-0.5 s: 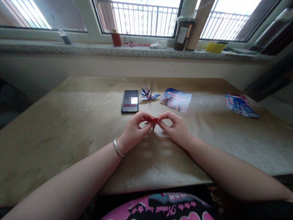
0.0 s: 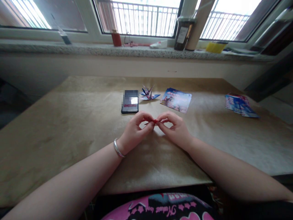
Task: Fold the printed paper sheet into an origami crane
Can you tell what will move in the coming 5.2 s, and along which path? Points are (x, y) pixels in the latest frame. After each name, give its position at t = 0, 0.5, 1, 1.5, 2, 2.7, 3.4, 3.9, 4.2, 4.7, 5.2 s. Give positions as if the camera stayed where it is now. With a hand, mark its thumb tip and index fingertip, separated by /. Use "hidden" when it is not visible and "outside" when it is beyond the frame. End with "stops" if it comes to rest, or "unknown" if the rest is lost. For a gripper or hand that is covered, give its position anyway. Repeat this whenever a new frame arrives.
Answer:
left hand: (154, 123)/(153, 123) (153, 125)/(155, 125) (152, 126)/(155, 127) (154, 125)/(154, 124) (153, 124)/(154, 120) (156, 124)/(157, 116) (149, 124)/(154, 123) (151, 126)/(155, 126) (149, 128)/(156, 127) (148, 130)/(157, 127) (145, 130)/(156, 126)
right hand: (158, 123)/(157, 123) (158, 125)/(156, 125) (158, 127)/(156, 129) (157, 125)/(156, 123) (154, 123)/(155, 122) (154, 122)/(157, 119) (157, 122)/(158, 114) (156, 124)/(155, 123) (158, 127)/(156, 128) (158, 129)/(155, 131) (160, 128)/(156, 131)

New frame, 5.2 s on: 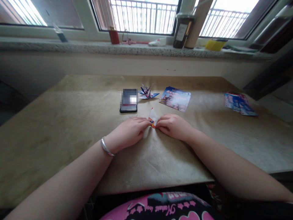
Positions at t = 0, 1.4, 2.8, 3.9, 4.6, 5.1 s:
red printed origami paper: (153, 119) (153, 117) (155, 117) (153, 118) (153, 124) (153, 124)
left hand: (143, 130)/(154, 125) (148, 134)/(156, 124) (153, 131)/(154, 119) (150, 125)/(154, 124) (148, 124)/(149, 125) (146, 123)/(149, 120)
right hand: (159, 127)/(155, 130) (158, 122)/(151, 115) (160, 120)/(158, 121) (157, 125)/(157, 120) (158, 126)/(157, 126) (159, 124)/(157, 120)

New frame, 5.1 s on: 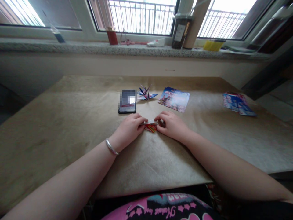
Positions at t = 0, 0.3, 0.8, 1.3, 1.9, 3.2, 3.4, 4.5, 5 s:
left hand: (144, 125)/(148, 122) (144, 125)/(149, 121) (146, 126)/(146, 128) (137, 126)/(135, 128) (139, 126)/(138, 128) (147, 126)/(146, 126) (143, 125)/(145, 125) (140, 127)/(145, 128) (141, 130)/(148, 130)
right hand: (158, 126)/(155, 122) (157, 125)/(154, 121) (154, 126)/(154, 126) (159, 126)/(159, 127) (160, 126)/(159, 127) (157, 124)/(156, 124) (157, 124)/(155, 124) (158, 125)/(155, 127) (162, 125)/(156, 127)

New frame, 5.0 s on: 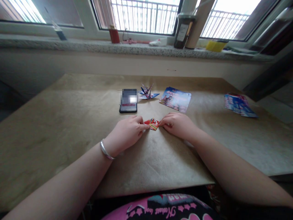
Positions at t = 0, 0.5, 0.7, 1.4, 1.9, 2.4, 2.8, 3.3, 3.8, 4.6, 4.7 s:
red printed origami paper: (153, 124) (154, 123) (154, 122) (156, 127) (157, 126) (156, 125) (156, 123) (156, 122) (157, 120) (156, 113) (157, 114)
left hand: (143, 129)/(150, 130) (146, 129)/(151, 126) (147, 130)/(154, 125) (150, 132)/(155, 126) (151, 132)/(157, 130) (151, 132)/(156, 131) (151, 132)/(156, 130) (152, 132)/(157, 123) (151, 131)/(154, 125) (152, 119)/(154, 112) (152, 118)/(155, 111)
right hand: (164, 125)/(158, 126) (162, 124)/(158, 122) (161, 123)/(158, 121) (158, 124)/(153, 119) (158, 124)/(153, 116) (158, 128)/(155, 114) (158, 125)/(156, 113) (157, 126)/(153, 118) (155, 127)/(156, 120) (157, 116)/(154, 111) (158, 116)/(155, 112)

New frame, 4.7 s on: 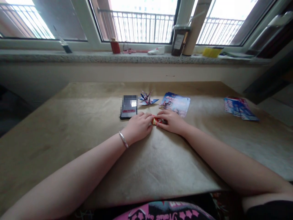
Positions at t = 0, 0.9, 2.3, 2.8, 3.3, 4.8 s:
left hand: (152, 125)/(154, 118) (150, 123)/(152, 122) (151, 120)/(154, 122) (150, 122)/(152, 123) (153, 127)/(158, 125) (152, 125)/(152, 124)
right hand: (157, 124)/(154, 119) (162, 122)/(159, 120) (160, 118)/(157, 120) (160, 121)/(158, 122) (161, 126)/(161, 126) (156, 123)/(153, 116)

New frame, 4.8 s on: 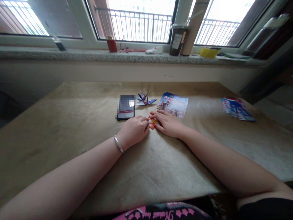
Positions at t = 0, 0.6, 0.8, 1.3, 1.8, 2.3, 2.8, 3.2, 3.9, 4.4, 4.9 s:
left hand: (149, 127)/(149, 126) (147, 125)/(146, 126) (148, 125)/(145, 125) (147, 125)/(149, 119) (148, 125)/(149, 124) (148, 124)/(150, 124) (147, 126)/(150, 126) (146, 127)/(147, 127) (145, 127)/(145, 127) (151, 129)/(153, 130) (148, 125)/(148, 121)
right hand: (154, 125)/(151, 117) (155, 123)/(153, 117) (154, 125)/(154, 117) (156, 124)/(155, 120) (158, 124)/(156, 123) (157, 123)/(153, 124) (157, 124)/(152, 126) (157, 124)/(154, 126) (160, 125)/(158, 126) (155, 125)/(155, 120) (157, 127)/(152, 122)

